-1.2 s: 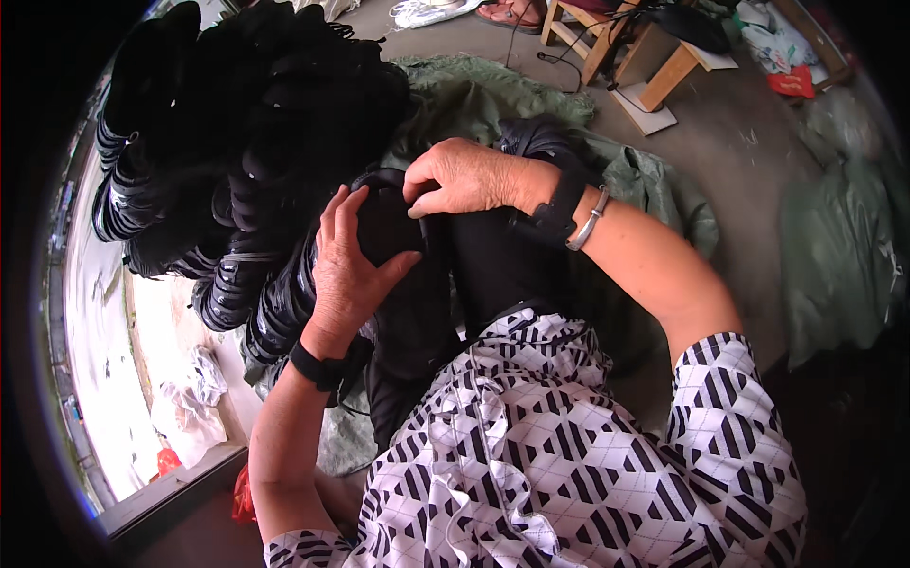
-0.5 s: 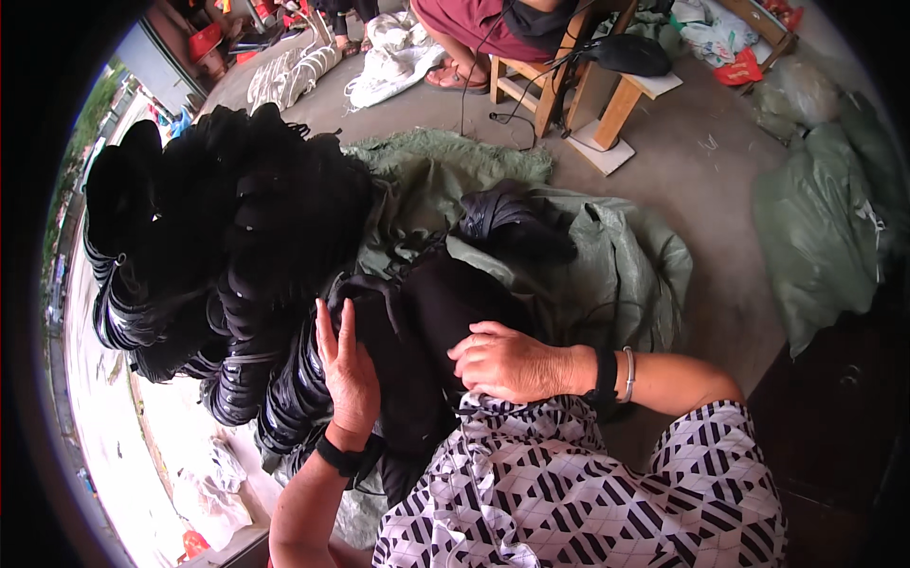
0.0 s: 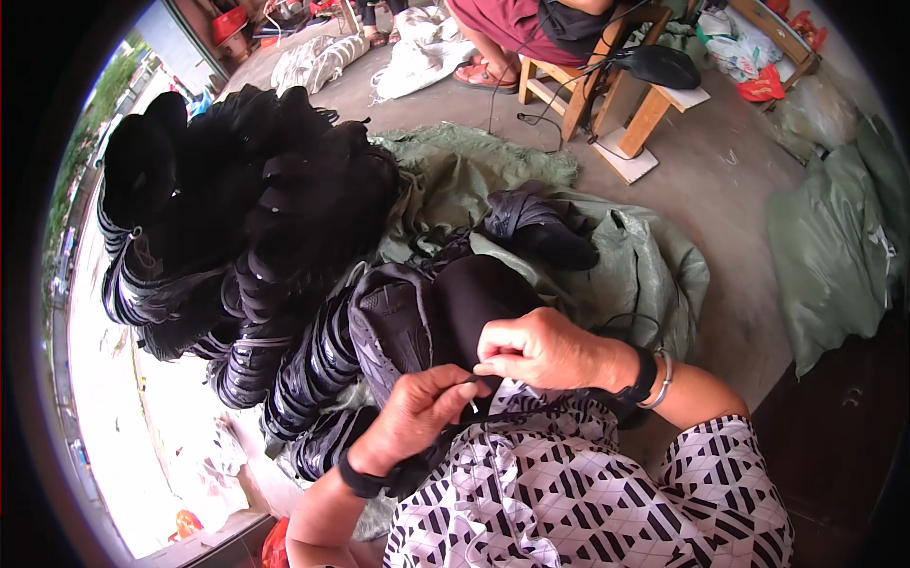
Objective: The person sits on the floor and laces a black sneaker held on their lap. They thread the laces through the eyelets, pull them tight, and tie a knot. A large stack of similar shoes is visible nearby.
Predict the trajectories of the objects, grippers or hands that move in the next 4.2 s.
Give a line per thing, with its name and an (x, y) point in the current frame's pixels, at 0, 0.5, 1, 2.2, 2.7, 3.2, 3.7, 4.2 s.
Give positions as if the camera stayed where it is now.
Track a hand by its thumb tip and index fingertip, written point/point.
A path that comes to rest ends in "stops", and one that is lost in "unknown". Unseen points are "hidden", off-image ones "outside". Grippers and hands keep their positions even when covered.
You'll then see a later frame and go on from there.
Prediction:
black sneaker upper: (398, 341) (398, 341) (398, 341) (398, 341) (398, 341) (398, 341) (398, 341) (399, 365)
flat black shoelace: (481, 382) (460, 295) (484, 316) (447, 343) (486, 349) (447, 370) (438, 385) (407, 331)
left hand: (466, 386)/(475, 392) (231, 384)/(246, 387) (283, 426)/(289, 433) (462, 381)/(463, 335) (431, 394)/(441, 408) (426, 400)/(427, 390) (431, 387)/(430, 395) (397, 342)/(351, 290)
right hand: (485, 368)/(498, 360) (636, 180)/(636, 201) (705, 166)/(701, 181) (444, 296)/(426, 286) (547, 294)/(543, 298) (489, 329)/(474, 305) (443, 383)/(437, 385) (384, 318)/(376, 310)

